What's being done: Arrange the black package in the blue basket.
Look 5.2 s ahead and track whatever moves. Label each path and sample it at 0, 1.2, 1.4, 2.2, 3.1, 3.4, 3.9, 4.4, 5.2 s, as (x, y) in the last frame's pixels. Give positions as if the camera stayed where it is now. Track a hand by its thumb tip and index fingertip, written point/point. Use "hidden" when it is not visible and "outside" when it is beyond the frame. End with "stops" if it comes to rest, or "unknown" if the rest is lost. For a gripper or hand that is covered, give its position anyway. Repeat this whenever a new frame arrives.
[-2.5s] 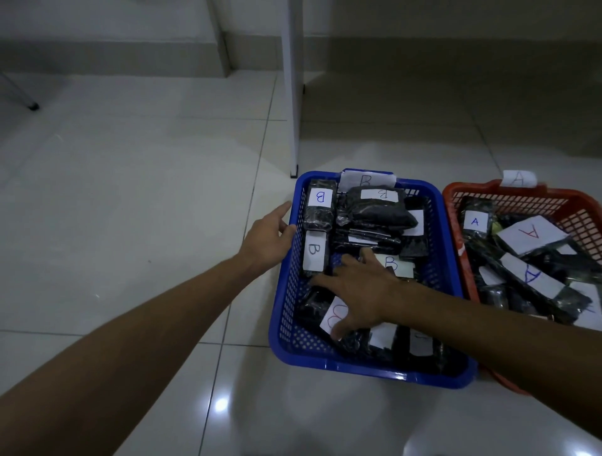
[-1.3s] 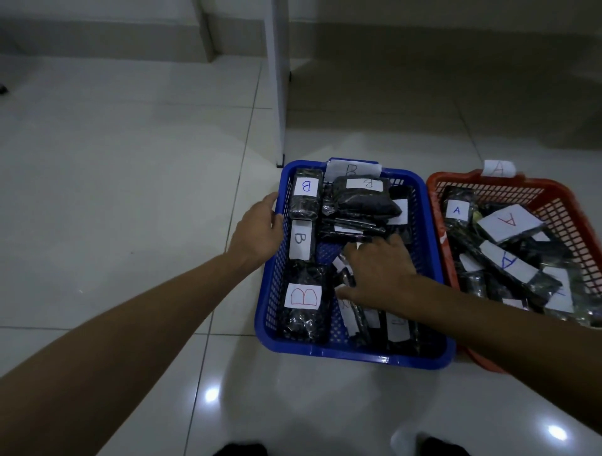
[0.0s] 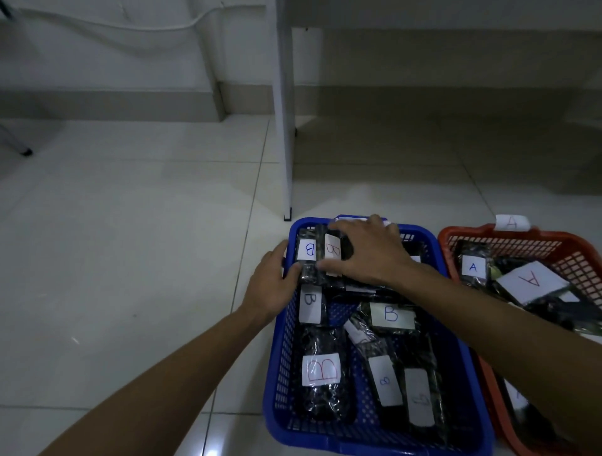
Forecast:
shiny black package with blue B label: (307, 254) (310, 283) (311, 280) (312, 291) (314, 263) (313, 259) (310, 263) (310, 263) (309, 291)
slim black package with red B label: (333, 252) (334, 325) (340, 325) (367, 305) (356, 307) (356, 308) (360, 308) (357, 307) (352, 302)
left hand: (302, 258)/(297, 237) (302, 262)/(288, 233) (302, 256)/(289, 241) (317, 282)/(309, 253) (324, 243)/(312, 229) (305, 249)/(303, 246) (305, 260)/(302, 247) (304, 260)/(300, 246) (307, 281)/(294, 254)
right hand: (316, 259)/(328, 222) (343, 348)/(338, 332) (353, 346)/(350, 332) (380, 304)/(376, 294) (354, 317)/(353, 280) (361, 327)/(353, 291) (364, 324)/(368, 301) (357, 324)/(362, 300) (352, 323)/(369, 335)

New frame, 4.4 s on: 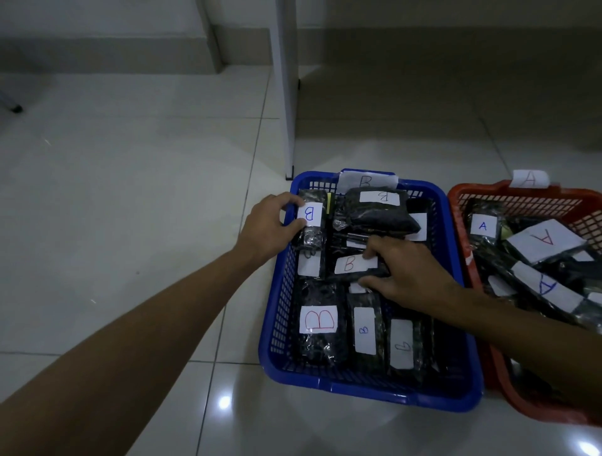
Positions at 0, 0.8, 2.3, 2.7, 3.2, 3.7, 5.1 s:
shiny black package with blue B label: (310, 220) (310, 253) (306, 245) (302, 241) (298, 236) (375, 338) (375, 338)
slim black package with red B label: (358, 265) (355, 266) (364, 349) stops
small black package with dark B label: (309, 263) (309, 263) (309, 263) (309, 263) (309, 263) (309, 263) (307, 245)
left hand: (304, 218)/(301, 204) (308, 240)/(295, 212) (311, 232)/(298, 202) (302, 221)/(290, 203) (298, 215)/(287, 206) (308, 245)/(302, 214) (309, 266)/(295, 215)
right hand: (358, 281)/(364, 258) (353, 281)/(370, 293) (314, 264)/(331, 244) (303, 269)/(326, 229) (295, 248)/(319, 217) (389, 313)/(382, 311) (320, 253)/(322, 258)

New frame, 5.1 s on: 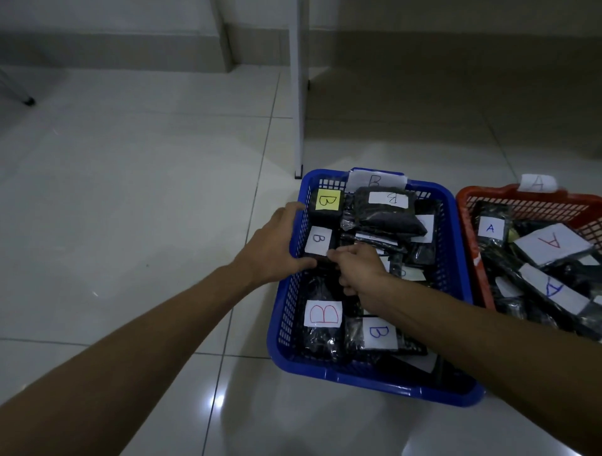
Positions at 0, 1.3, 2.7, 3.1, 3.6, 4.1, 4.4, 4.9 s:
shiny black package with blue B label: (383, 335) (383, 335) (383, 335) (383, 335) (383, 335) (388, 338) (367, 294) (316, 238)
black package with pale green B label: (410, 275) (394, 274) (389, 270) (392, 273) (397, 273) (403, 273) stops
left hand: (319, 263)/(306, 213) (311, 264)/(307, 244) (317, 282)/(305, 215) (313, 281)/(301, 211) (312, 281)/(301, 212) (303, 236)/(297, 207) (299, 229)/(293, 206) (288, 229)/(298, 234)
right hand: (329, 251)/(332, 256) (377, 298)/(380, 257) (362, 283)/(367, 256) (376, 284)/(368, 257) (381, 284)/(355, 253) (377, 333)/(378, 312) (366, 294)/(367, 278) (321, 233)/(330, 240)

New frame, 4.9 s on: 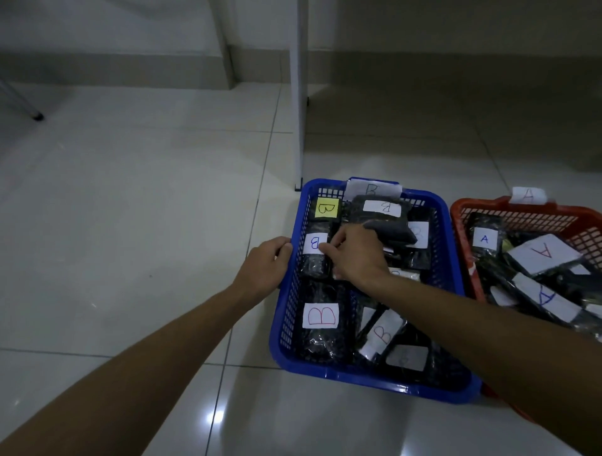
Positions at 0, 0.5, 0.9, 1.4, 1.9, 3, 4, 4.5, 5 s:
slim black package with red B label: (381, 336) (381, 336) (380, 358) (383, 345) (370, 264) (368, 266) hidden hidden hidden
flat black package with small blue B label: (366, 318) (366, 318) (366, 318) (366, 318) (366, 318) (361, 329) (369, 254) (372, 261) (372, 261)
small black package with thin B label: (408, 357) (408, 357) (408, 357) (408, 357) (408, 357) (408, 357) (408, 357) (402, 349) (362, 320)
left hand: (289, 240)/(298, 245) (290, 241)/(295, 249) (292, 239)/(294, 239) (303, 239)/(300, 215) (304, 234)/(298, 213) (303, 231)/(299, 213) (304, 233)/(297, 213) (312, 254)/(305, 222) (315, 257)/(314, 226)
right hand: (320, 243)/(330, 250) (318, 320)/(344, 289) (325, 317)/(341, 313) (388, 361)/(372, 315) (365, 280)/(372, 244) (358, 313)/(373, 287) (382, 264)/(386, 270) (387, 351)/(386, 320) (364, 303)/(375, 299)

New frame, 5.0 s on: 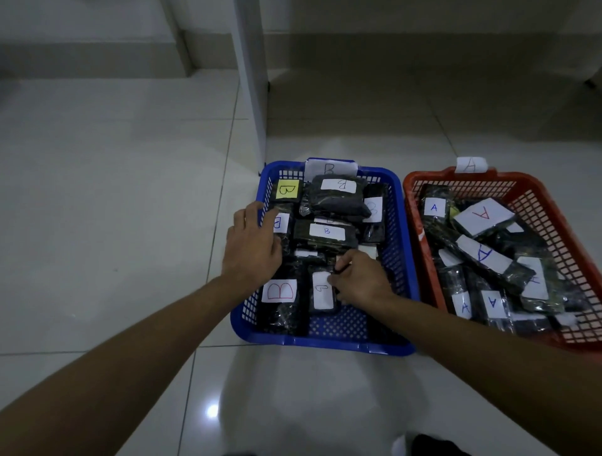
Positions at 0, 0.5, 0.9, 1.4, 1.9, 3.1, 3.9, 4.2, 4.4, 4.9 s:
small black package with thin B label: (323, 291) (324, 290) (324, 290) (324, 290) (324, 290) (388, 238) (369, 241) (369, 245) (369, 245) (383, 225)
flat black package with long red B label: (380, 328) (384, 311) (346, 273) (321, 228) stops
left hand: (277, 236)/(273, 207) (273, 233)/(271, 206) (258, 221)/(258, 212) (254, 215)/(257, 211) (259, 216)/(258, 209) (262, 213)/(256, 197) stops
right hand: (327, 276)/(336, 271) (370, 310)/(372, 265) (339, 254)/(336, 235) (357, 245)/(332, 219) (337, 246)/(330, 218) (377, 260)/(381, 204) (361, 263)/(363, 213) (377, 214)/(385, 187) (377, 215)/(380, 189) (374, 247)/(388, 198)

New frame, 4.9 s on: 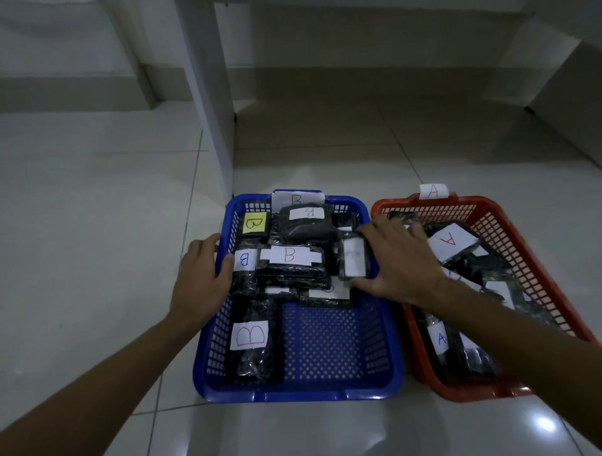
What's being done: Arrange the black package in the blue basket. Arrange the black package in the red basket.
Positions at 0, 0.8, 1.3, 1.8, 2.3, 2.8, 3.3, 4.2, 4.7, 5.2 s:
small black package with thin B label: (354, 257) (341, 223) (350, 226) (341, 226) stops
black package with large red A label: (451, 242) (451, 242) (451, 242) (451, 242) (451, 242) (451, 242) (456, 239) (556, 330) (565, 361) (565, 361)
long black package with blue A label: (463, 281) (463, 281) (463, 281) (463, 281) (463, 281) (463, 281) (463, 281) (463, 281) (463, 281) (483, 322)
left hand: (231, 253)/(221, 233) (247, 254)/(233, 229) (345, 225)/(342, 216) (307, 246)/(304, 236) (424, 274)/(411, 262) (439, 229)/(428, 240) (466, 254)/(447, 265) (434, 275)/(435, 269) (421, 269)/(427, 262) (394, 254)/(400, 244)
right hand: (346, 282)/(357, 229) (337, 238)/(341, 204) (358, 237)/(358, 205) (343, 231)/(350, 196) (432, 206)/(431, 190) (447, 205)/(439, 200) (448, 231)/(444, 232) (544, 331)/(529, 307) (520, 298)/(512, 285) (498, 324)/(472, 311)

